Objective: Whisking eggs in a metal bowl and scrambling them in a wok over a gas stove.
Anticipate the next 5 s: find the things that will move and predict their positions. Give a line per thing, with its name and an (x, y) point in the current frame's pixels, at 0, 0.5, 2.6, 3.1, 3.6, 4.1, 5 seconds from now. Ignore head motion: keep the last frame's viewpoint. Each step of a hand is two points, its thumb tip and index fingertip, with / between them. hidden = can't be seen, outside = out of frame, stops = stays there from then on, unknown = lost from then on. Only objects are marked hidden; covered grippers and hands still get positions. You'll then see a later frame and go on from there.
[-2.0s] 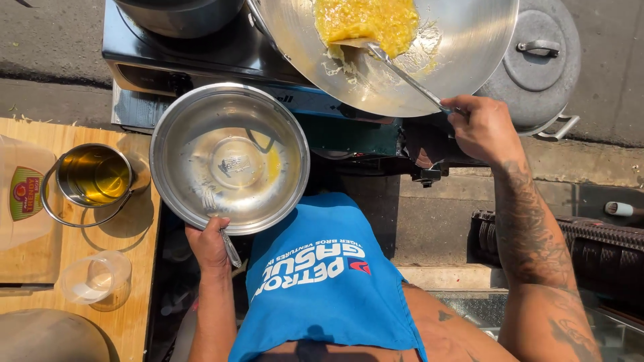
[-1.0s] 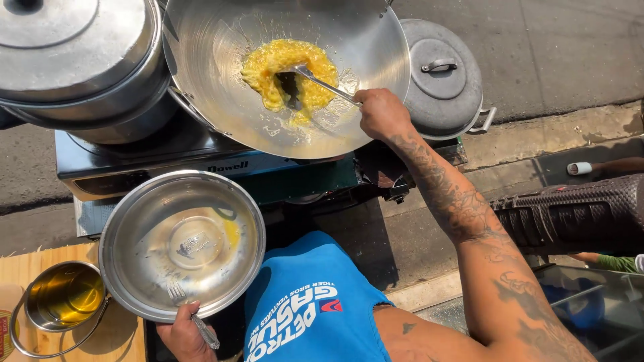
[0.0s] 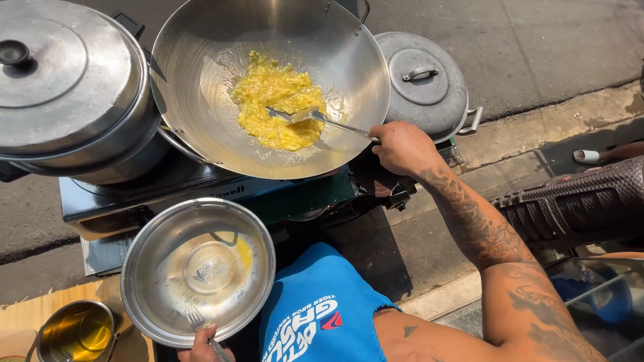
round metal bowl: (198, 273) (203, 260) hidden (218, 250) (206, 255) (214, 260) (207, 263)
metal fork: (209, 339) (209, 329) hidden (203, 309) (207, 325) (242, 316) (247, 315)
long metal spatula: (327, 121) (319, 119) (343, 147) (338, 151) (367, 117) (358, 48) hidden
left hand: (211, 322)/(191, 335) (210, 314)/(197, 318) unknown
right hand: (376, 148)/(373, 138) (374, 138)/(367, 133) (374, 202)/(379, 200) (381, 202)/(385, 195) (414, 144)/(408, 132) (404, 27)/(404, 29) unknown

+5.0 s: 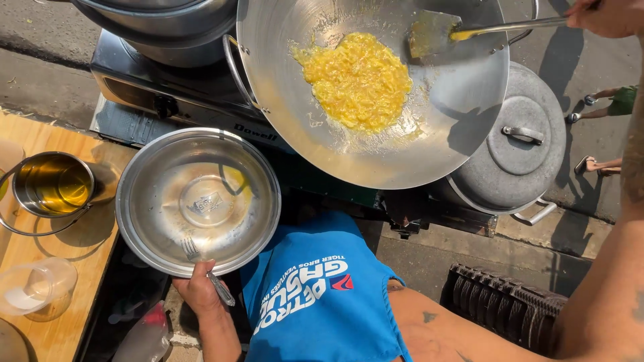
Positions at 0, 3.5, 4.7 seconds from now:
round metal bowl: (198, 202) (208, 195) (185, 213)
metal fork: (208, 274) (185, 261) (176, 287)
long metal spatula: hidden (462, 249) (404, 150)
left hand: (212, 262)/(190, 250) (193, 252)/(174, 253) (182, 275)/(169, 254)

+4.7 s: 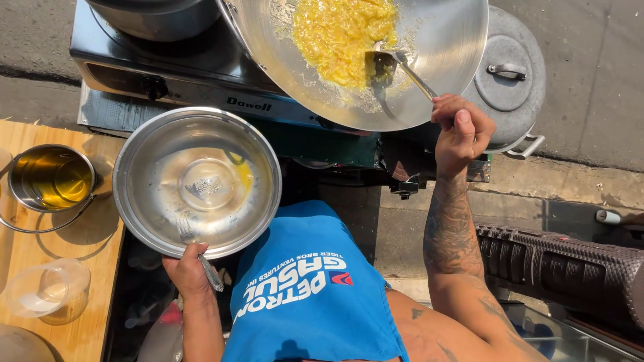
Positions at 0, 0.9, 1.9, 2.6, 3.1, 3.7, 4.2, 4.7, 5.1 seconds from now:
round metal bowl: (197, 183) (197, 184) (190, 193) (195, 199) (193, 200) (204, 196) (211, 193) (200, 187) (195, 170)
metal fork: (200, 256) (200, 261) (194, 262) (197, 272) (196, 272) (205, 269) (204, 265) (186, 259) (177, 242)
long metal spatula: (411, 75) (398, 47) (403, 81) (377, 85) (361, 97) (339, 55) (376, 76) (382, 75) (389, 51)
left hand: (204, 244)/(188, 226) (204, 247)/(182, 226) (197, 251)/(178, 254) (203, 258)/(179, 236) (201, 261)/(182, 241) (206, 257)/(192, 245) (204, 253)/(193, 234) (189, 246)/(179, 227) (182, 228)/(169, 206)
right hand: (461, 112)/(434, 120) (458, 69)/(431, 76) (451, 115)/(419, 119) (440, 120)/(420, 112) (438, 140)/(422, 132) (402, 94)/(387, 86) (454, 75)/(433, 77) (462, 109)/(445, 87) (446, 73)/(453, 71)

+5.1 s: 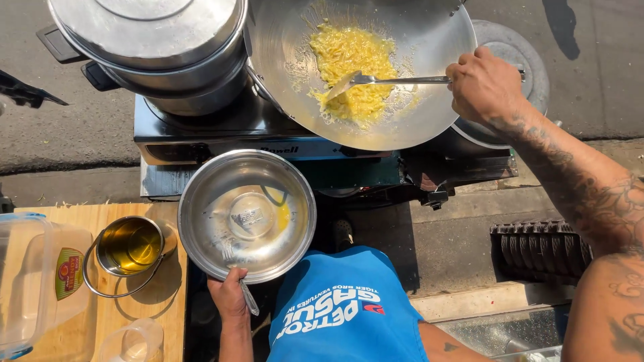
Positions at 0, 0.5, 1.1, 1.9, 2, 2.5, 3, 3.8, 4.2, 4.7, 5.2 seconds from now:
round metal bowl: (247, 216) (250, 200) (261, 223) (250, 211) (243, 213) (243, 203) (245, 207) (243, 223) (253, 223) (253, 231) (244, 240)
metal fork: (241, 284) (270, 259) (296, 271) (276, 269) (270, 272) (246, 267) (251, 272) (264, 290) (271, 291) (271, 298) (267, 306)
long metal spatula: (394, 80) (460, 15) outside (402, 20) (422, 8) (460, 90) (431, 68) (438, 93) (395, 68) (380, 80) (406, 114)
left hand: (244, 270)/(230, 252) (271, 247)/(256, 242) (296, 262)/(278, 265) (277, 257)/(249, 249) (270, 260)/(245, 253) (250, 254)/(229, 238) (254, 260)/(233, 246) (265, 277)/(237, 264) (272, 279)/(252, 269) (272, 285)/(249, 271) (267, 293)/(241, 282)
right hand: (450, 87)/(456, 84) (528, 7)/(529, 23) outside outside outside (538, 108)/(530, 98) (490, 92)/(469, 74) (512, 101)/(487, 92) (444, 91)/(434, 85) (428, 99)/(416, 89) (473, 127)/(458, 123)

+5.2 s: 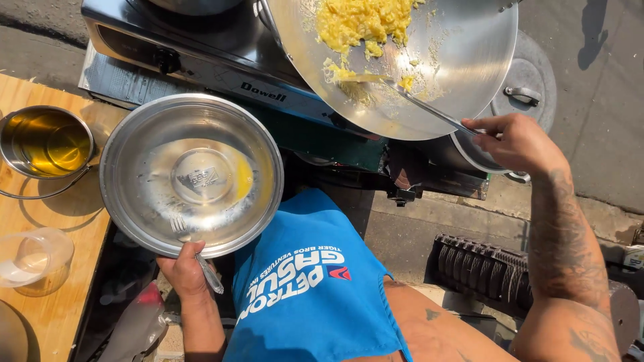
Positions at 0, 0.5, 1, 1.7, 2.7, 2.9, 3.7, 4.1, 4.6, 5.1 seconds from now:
round metal bowl: (191, 177) (199, 174) (199, 175) (225, 163) (231, 170) (228, 173) (210, 171) (195, 179) stops
metal fork: (197, 255) (201, 255) (204, 257) (228, 241) (240, 246) (235, 248) (191, 246) (175, 249) (182, 250) (189, 251)
long metal spatula: (415, 101) (463, 97) (412, 109) (516, 41) outside outside (401, 35) (436, 46) (458, 32) (452, 38)
left hand: (202, 243)/(175, 222) (207, 242)/(180, 217) (209, 244)/(182, 223) (234, 228)/(204, 204) (242, 234)/(215, 216) (237, 236)/(209, 217) (196, 235)/(183, 213) (182, 241)/(167, 223) unknown
right hand: (476, 140)/(463, 129) (528, 128)/(521, 122) (484, 151)/(469, 140) (563, 65)/(562, 71) outside outside (436, 89)/(433, 71) (473, 86)/(466, 68) (494, 86)/(475, 80) (520, 70)/(482, 55)

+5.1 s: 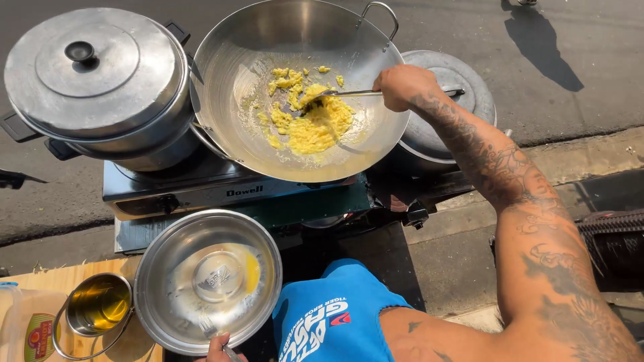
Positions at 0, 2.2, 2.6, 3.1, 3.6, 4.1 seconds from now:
round metal bowl: (208, 283) (246, 247) (237, 263) (212, 242) (206, 236) (209, 231)
metal fork: (223, 345) (228, 296) (227, 332) (213, 312) (209, 306) (213, 301)
long metal spatula: (344, 94) (345, 108) (393, 126) (340, 113) (362, 130) (319, 128)
left hand: (223, 334)/(220, 353) (237, 304)/(227, 293) (229, 321)/(224, 304) (217, 303)/(198, 287) (212, 292)/(191, 276) (215, 287)/(197, 273)
right hand: (400, 89)/(374, 91) (395, 115)/(376, 114) (449, 132)/(437, 129) (395, 130)/(386, 127) (423, 133)/(413, 131) (377, 142)/(368, 138)

